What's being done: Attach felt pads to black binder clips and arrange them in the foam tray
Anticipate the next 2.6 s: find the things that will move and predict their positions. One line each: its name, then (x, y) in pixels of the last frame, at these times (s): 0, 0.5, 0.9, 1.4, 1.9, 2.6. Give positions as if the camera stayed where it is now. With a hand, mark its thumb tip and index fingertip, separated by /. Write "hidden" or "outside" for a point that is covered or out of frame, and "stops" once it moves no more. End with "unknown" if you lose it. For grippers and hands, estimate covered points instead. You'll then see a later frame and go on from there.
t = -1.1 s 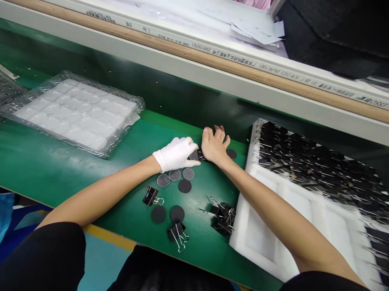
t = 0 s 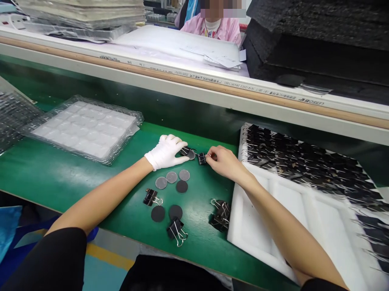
round watch case with dark pad: (191, 154) (192, 154) (192, 155) (195, 159) (198, 159) (191, 153)
black binder clip: (184, 151) (185, 152) (185, 154) (188, 157) (191, 159) (185, 152)
left hand: (188, 158)/(186, 145) (189, 159)/(185, 149) (188, 160)/(183, 151) (191, 163)/(186, 153) (194, 164)/(187, 154) (183, 139)/(180, 152)
right hand: (208, 156)/(209, 161) (203, 138)/(206, 142) (198, 134)/(199, 131) (204, 135)/(201, 133) (204, 135)/(201, 135) (195, 154)/(195, 150)

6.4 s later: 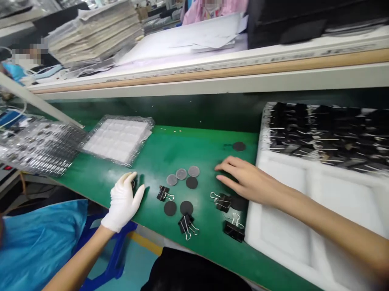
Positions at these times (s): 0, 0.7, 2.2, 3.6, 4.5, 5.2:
round metal watch case: (133, 184) (215, 151) (212, 150) (209, 154) stops
round black felt pad: (239, 146) (228, 141) (215, 149) (210, 152) stops
black binder clip: (223, 202) (223, 202) (223, 202) (223, 156) (225, 158) (215, 150)
left hand: (141, 186)/(136, 173) (215, 158)/(219, 133) (212, 154)/(210, 149) (214, 159)/(217, 139) (218, 162)/(219, 143) (218, 159)/(216, 139)
right hand: (220, 176)/(215, 172) (226, 145)/(221, 135) (220, 153)/(218, 153) (221, 129)/(223, 132) (225, 133)/(227, 128) (209, 144)/(214, 148)

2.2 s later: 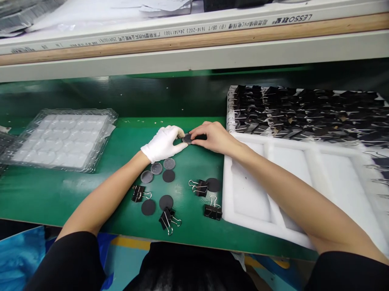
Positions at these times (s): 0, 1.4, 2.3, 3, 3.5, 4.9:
black binder clip: (201, 188) (197, 144) (200, 146) (189, 139) (183, 135) (186, 143)
black binder clip: (213, 212) (213, 212) (213, 212) (213, 212) hidden (201, 140)
left hand: (186, 143)/(183, 139) (188, 149)/(188, 128) (192, 151)/(191, 132) (192, 148)/(188, 128) (180, 135)/(182, 125) (189, 148)/(185, 137)
right hand: (193, 142)/(190, 142) (191, 117)/(193, 120) (195, 121)/(197, 116) (179, 133)/(186, 137) unknown

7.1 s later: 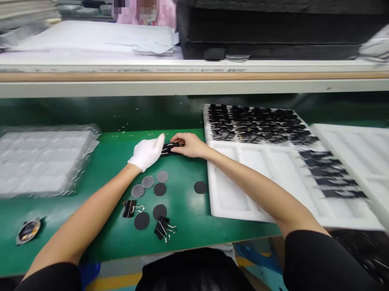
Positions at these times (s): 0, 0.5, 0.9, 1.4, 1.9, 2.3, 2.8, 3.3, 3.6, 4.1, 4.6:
round metal watch case: (171, 147) (312, 166) (354, 203) (370, 206) hidden hidden hidden hidden hidden hidden hidden
round black felt pad: (171, 146) (312, 165) (354, 202) (371, 205) hidden hidden hidden hidden hidden hidden hidden
black binder clip: (167, 149) (297, 167) (341, 202) (358, 205) hidden hidden hidden hidden hidden hidden hidden
black binder clip: (177, 145) (326, 166) (370, 205) (384, 206) hidden hidden hidden hidden hidden hidden hidden
round metal watch case: (29, 231) (29, 231) (29, 231) (29, 231) (29, 231) (29, 231) (115, 183) (161, 150) (162, 152) stops
round black felt pad: (200, 187) (200, 187) (200, 187) (200, 187) (199, 187) (199, 187) (191, 162) (168, 148) (165, 150) stops
left hand: (162, 140)/(159, 151) (162, 140)/(162, 151) (163, 140)/(166, 147) (166, 138)/(167, 146) (126, 169)/(138, 168) (55, 225)/outside (127, 184)/(116, 170) (170, 156)/(164, 135) (170, 159)/(167, 137) (169, 157)/(169, 139) (166, 150)/(167, 139)
right hand: (170, 150)/(170, 145) (326, 170)/(317, 162) (373, 210)/(361, 203) outside (197, 195)/(187, 182) (200, 192)/(196, 187) (185, 170)/(181, 167) (170, 152)/(170, 146) (168, 155)/(168, 148) (166, 167)/(162, 165) (166, 222)/(163, 235)

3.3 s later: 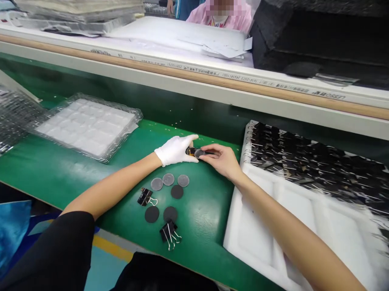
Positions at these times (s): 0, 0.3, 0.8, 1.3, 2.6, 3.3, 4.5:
round metal watch case: (191, 151) (191, 153) (192, 155) (194, 155) (193, 155) (198, 156) (196, 158)
black binder clip: (169, 232) (169, 232) (169, 232) (168, 227) (209, 159) (208, 159) (192, 150)
black binder clip: (145, 197) (145, 197) (145, 197) (145, 197) (145, 197) (145, 197) (149, 190)
left hand: (196, 160)/(198, 137) (196, 163)/(200, 140) (196, 161)/(202, 143) (195, 153)/(199, 143) (195, 159)/(199, 141) (200, 161)/(205, 143) (194, 155)/(194, 145)
right hand: (199, 157)/(201, 151) (195, 159)/(198, 151) (192, 172)/(188, 167) (175, 225)/(168, 236) (210, 130)/(211, 131) (212, 133)/(211, 132) (157, 184)/(160, 186)

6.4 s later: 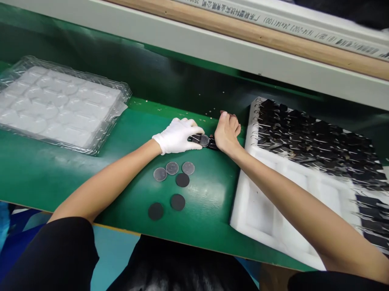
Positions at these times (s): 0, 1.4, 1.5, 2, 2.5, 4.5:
round metal watch case: (204, 141) (203, 138) (203, 138) (269, 162) outside hidden
round black felt pad: (204, 140) (204, 137) (203, 137) (270, 162) outside hidden
black binder clip: (196, 138) (198, 136) (197, 136) (259, 161) outside hidden
black binder clip: (212, 142) (210, 141) (210, 139) (276, 162) outside hidden
left hand: (201, 146)/(202, 135) (202, 117)/(191, 133) (202, 117)/(190, 133) (192, 114)/(191, 123) (197, 122)/(194, 129) outside
right hand: (223, 114)/(217, 112) (204, 148)/(205, 135) (204, 146)/(204, 137) (276, 171)/(269, 161) outside (220, 277)/(220, 277)

